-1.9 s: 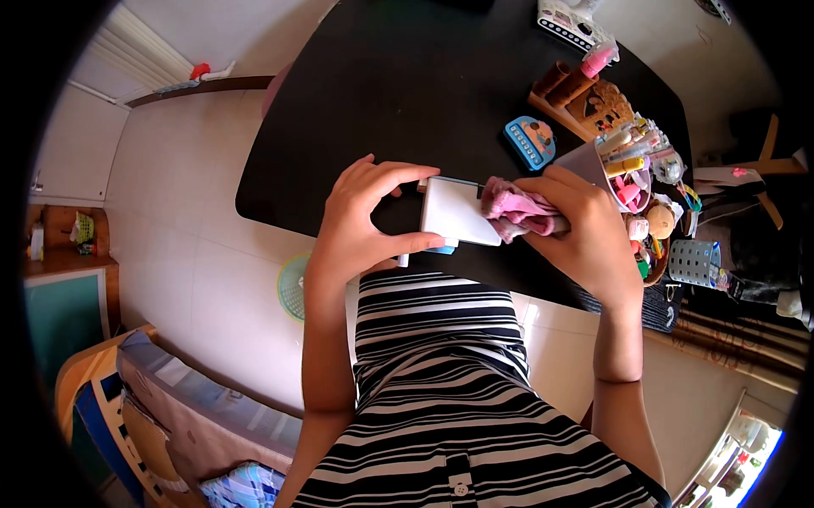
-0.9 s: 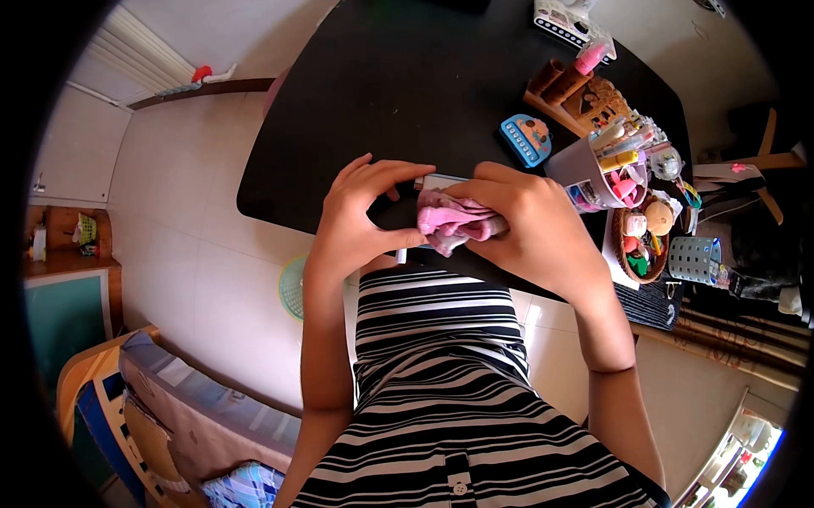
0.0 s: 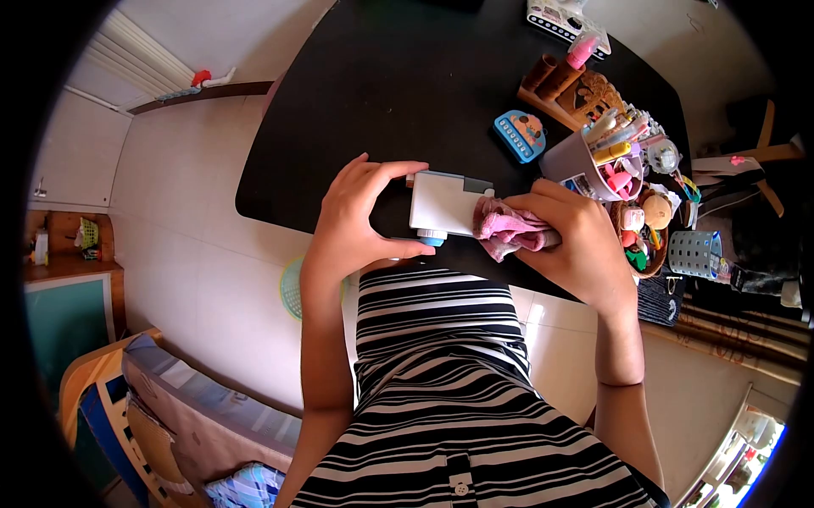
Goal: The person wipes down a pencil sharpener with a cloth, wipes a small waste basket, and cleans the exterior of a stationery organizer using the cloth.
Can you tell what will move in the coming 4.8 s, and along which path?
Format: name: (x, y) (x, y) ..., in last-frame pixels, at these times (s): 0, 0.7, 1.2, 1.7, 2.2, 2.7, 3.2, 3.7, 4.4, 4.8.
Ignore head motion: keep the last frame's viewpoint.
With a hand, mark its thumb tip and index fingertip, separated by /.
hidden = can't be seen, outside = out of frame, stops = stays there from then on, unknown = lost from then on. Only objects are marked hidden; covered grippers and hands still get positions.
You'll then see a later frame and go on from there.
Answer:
white pencil sharpener with blue crank: (448, 207) (432, 181) (433, 181) (445, 206) (435, 204) (433, 179) (443, 203) (431, 231) (427, 201) (442, 203)
pink and white cloth: (511, 227) (436, 219) (433, 220) (504, 223) (478, 221) (429, 216) (504, 222) (434, 200) (473, 205) (504, 213)
right hand: (517, 244)/(509, 209) (449, 234)/(437, 198) (449, 235)/(436, 198) (505, 240)/(500, 204) (485, 238)/(473, 199) (444, 232)/(432, 193) (512, 242)/(502, 199) (451, 216)/(443, 180) (485, 223)/(475, 185) (512, 230)/(504, 192)

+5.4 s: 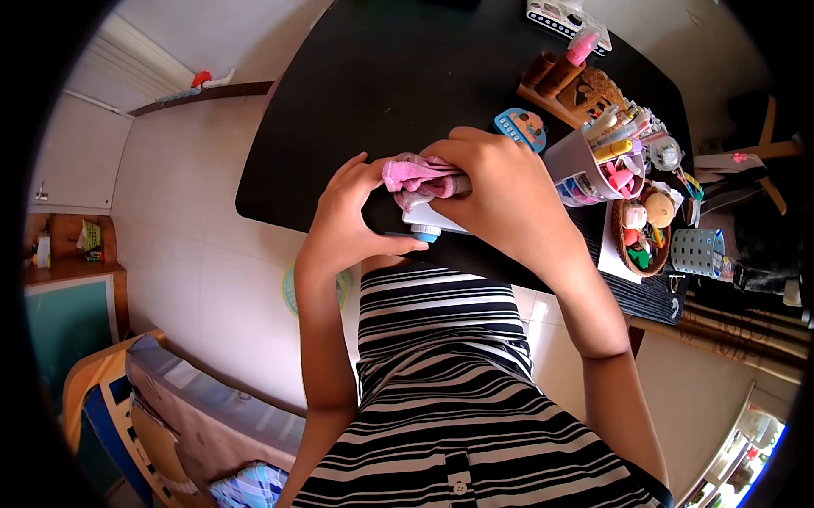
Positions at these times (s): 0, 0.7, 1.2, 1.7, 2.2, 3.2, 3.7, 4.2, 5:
white pencil sharpener with blue crank: (432, 218) (446, 208) (433, 213) (430, 232) (441, 205) (414, 174) (434, 202) (445, 203) (449, 209)
pink and white cloth: (421, 179) (496, 198) (468, 199) (429, 195) (500, 215) (409, 213) (483, 228) (514, 225) (504, 266)
left hand: (412, 244)/(400, 167) (418, 249)/(419, 170) (415, 247)/(416, 173) (423, 243)/(418, 171) (418, 248)/(418, 170) (417, 242)/(420, 171) (421, 244)/(418, 170) (414, 244)/(418, 166) (415, 250)/(427, 161)
right hand: (439, 195)/(433, 166) (507, 216)/(498, 184) (480, 213)/(469, 184) (448, 215)/(437, 177) (510, 234)/(500, 195) (426, 233)/(416, 192) (494, 245)/(480, 205) (518, 246)/(510, 207) (496, 284)/(489, 243)

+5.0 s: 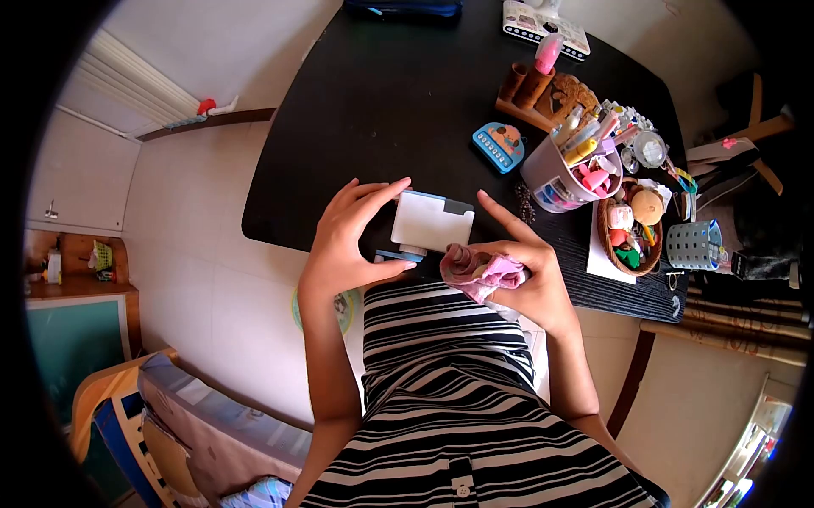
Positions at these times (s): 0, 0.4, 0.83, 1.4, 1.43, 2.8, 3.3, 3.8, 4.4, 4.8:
white pencil sharpener with blue crank: (431, 224) (431, 214) (422, 186) (412, 188) (413, 187) (409, 190) (415, 191) (418, 186) (417, 192) (414, 196)
pink and white cloth: (483, 273) (470, 268) (474, 217) (469, 176) (467, 172) (435, 161) (429, 145) (454, 205) (453, 229) (453, 226)
left hand: (403, 263)/(407, 180) (406, 261)/(403, 169) (414, 222)/(391, 153) (408, 185)/(400, 154) (408, 183)/(401, 154) (422, 211)/(404, 165) (424, 210)/(396, 172) (422, 212)/(399, 172) (420, 238)/(388, 178) (417, 240)/(388, 181)
right hand: (478, 291)/(468, 252) (473, 286)/(458, 250) (462, 238)/(458, 199) (443, 179)/(455, 170) (442, 178)/(454, 169) (438, 181)/(452, 160) (433, 168)/(447, 146) (454, 224)/(457, 188) (466, 254)/(450, 195) (464, 251)/(445, 191)

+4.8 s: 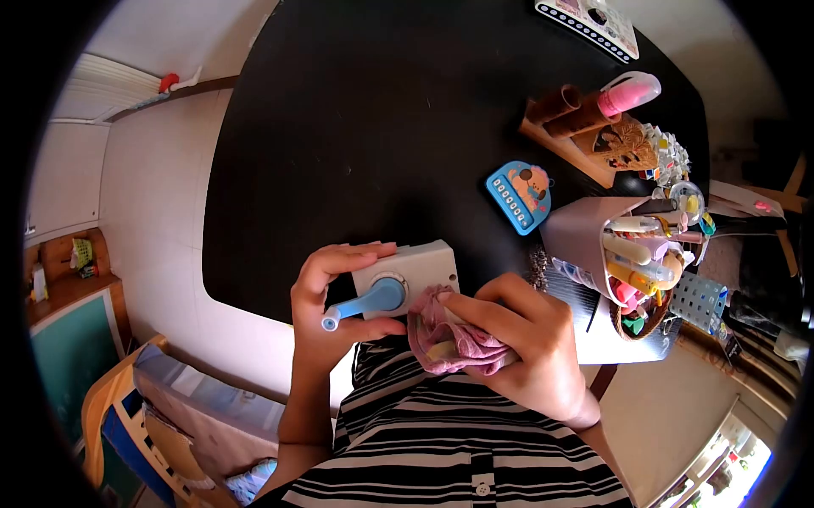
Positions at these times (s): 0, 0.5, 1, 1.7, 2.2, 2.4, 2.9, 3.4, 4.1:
white pencil sharpener with blue crank: (406, 278) (406, 280) (404, 285) (394, 299) (402, 285) (403, 283) (404, 291) (401, 297) (387, 299)
pink and white cloth: (454, 335) (449, 349) (445, 304) (414, 309) (461, 313) (442, 336) (439, 310) (426, 290) (426, 283)
left hand: (410, 335)/(371, 257) (410, 327)/(375, 247) (424, 307)/(387, 257) (414, 324)/(388, 243) (440, 345)/(313, 252) (424, 323)/(354, 246) (417, 324)/(363, 253) (406, 339)/(366, 253) (380, 342)/(346, 245)
right hand: (464, 353)/(448, 298) (461, 352)/(458, 296) (463, 322)/(465, 263) (448, 314)/(441, 263) (473, 323)/(469, 263) (466, 336)/(452, 282) (459, 309)/(451, 257) (447, 285)/(440, 235) (445, 288)/(445, 232)

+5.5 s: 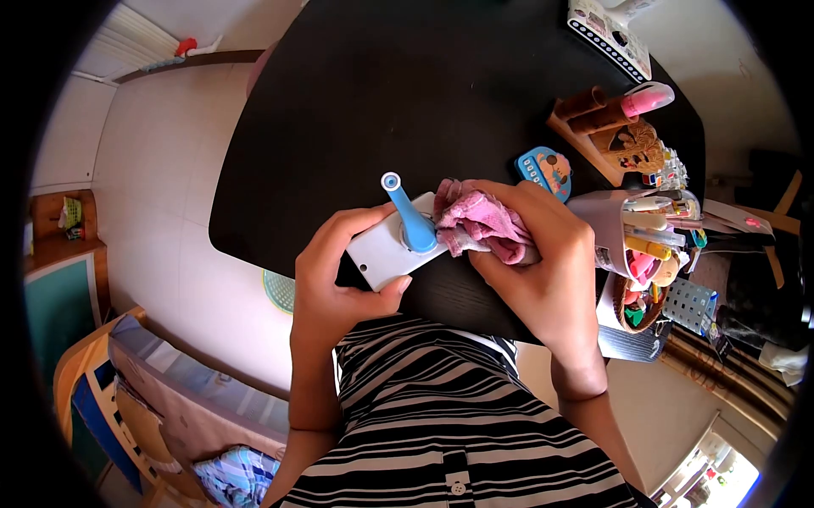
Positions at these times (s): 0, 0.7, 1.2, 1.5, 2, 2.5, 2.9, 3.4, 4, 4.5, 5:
white pencil sharpener with blue crank: (398, 244) (398, 245) (396, 234) (397, 232) (416, 237) (461, 231) (467, 270) (586, 259) (703, 5) outside outside
pink and white cloth: (480, 222) (448, 194) (470, 181) (511, 197) stops
left hand: (402, 281)/(385, 211) (401, 278)/(389, 211) (391, 277)/(360, 178) (393, 274)/(373, 203) (412, 287)/(326, 171) (430, 284)/(406, 216) (434, 309)/(418, 239) (532, 327)/(547, 216) unknown
right hand: (475, 246)/(475, 190) (456, 224)/(452, 158) (484, 215)/(491, 145) (445, 269)/(436, 200) (436, 289)/(425, 210) (470, 296)/(462, 206) (479, 340)/(480, 262) (604, 363)/(701, 271) unknown

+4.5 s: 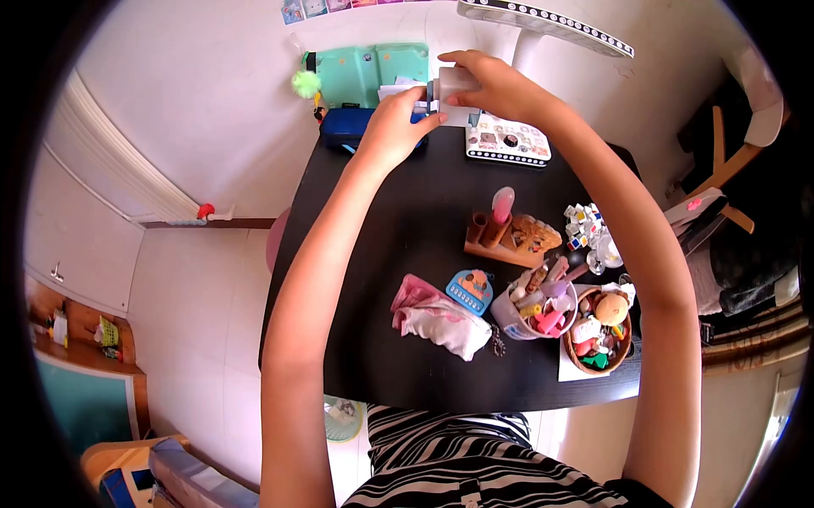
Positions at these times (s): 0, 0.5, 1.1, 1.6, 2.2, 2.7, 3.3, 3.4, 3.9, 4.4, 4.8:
pink and white cloth: (439, 317) (439, 317) (439, 317) (439, 317) (439, 317) (439, 317) (439, 317) (439, 317) (439, 317) (428, 340) (423, 350)
left hand: (444, 116)/(430, 98) (437, 105)/(429, 85) (438, 119)/(432, 99) (427, 123)/(427, 103) (429, 113)/(432, 97) (404, 113)/(417, 103) (408, 298)/(407, 251) (416, 330)/(409, 269) (410, 314)/(408, 285) (395, 331)/(395, 318) (387, 350)/(389, 315)
right hand: (449, 97)/(440, 60) (449, 90)/(453, 67) (449, 100)/(449, 76) (446, 107)/(443, 84) (445, 88)/(450, 73) (441, 78)/(432, 67) (478, 398)/(463, 337) (449, 415)/(437, 373) (456, 374)/(441, 347) (467, 373)/(440, 353) (462, 381)/(439, 364)

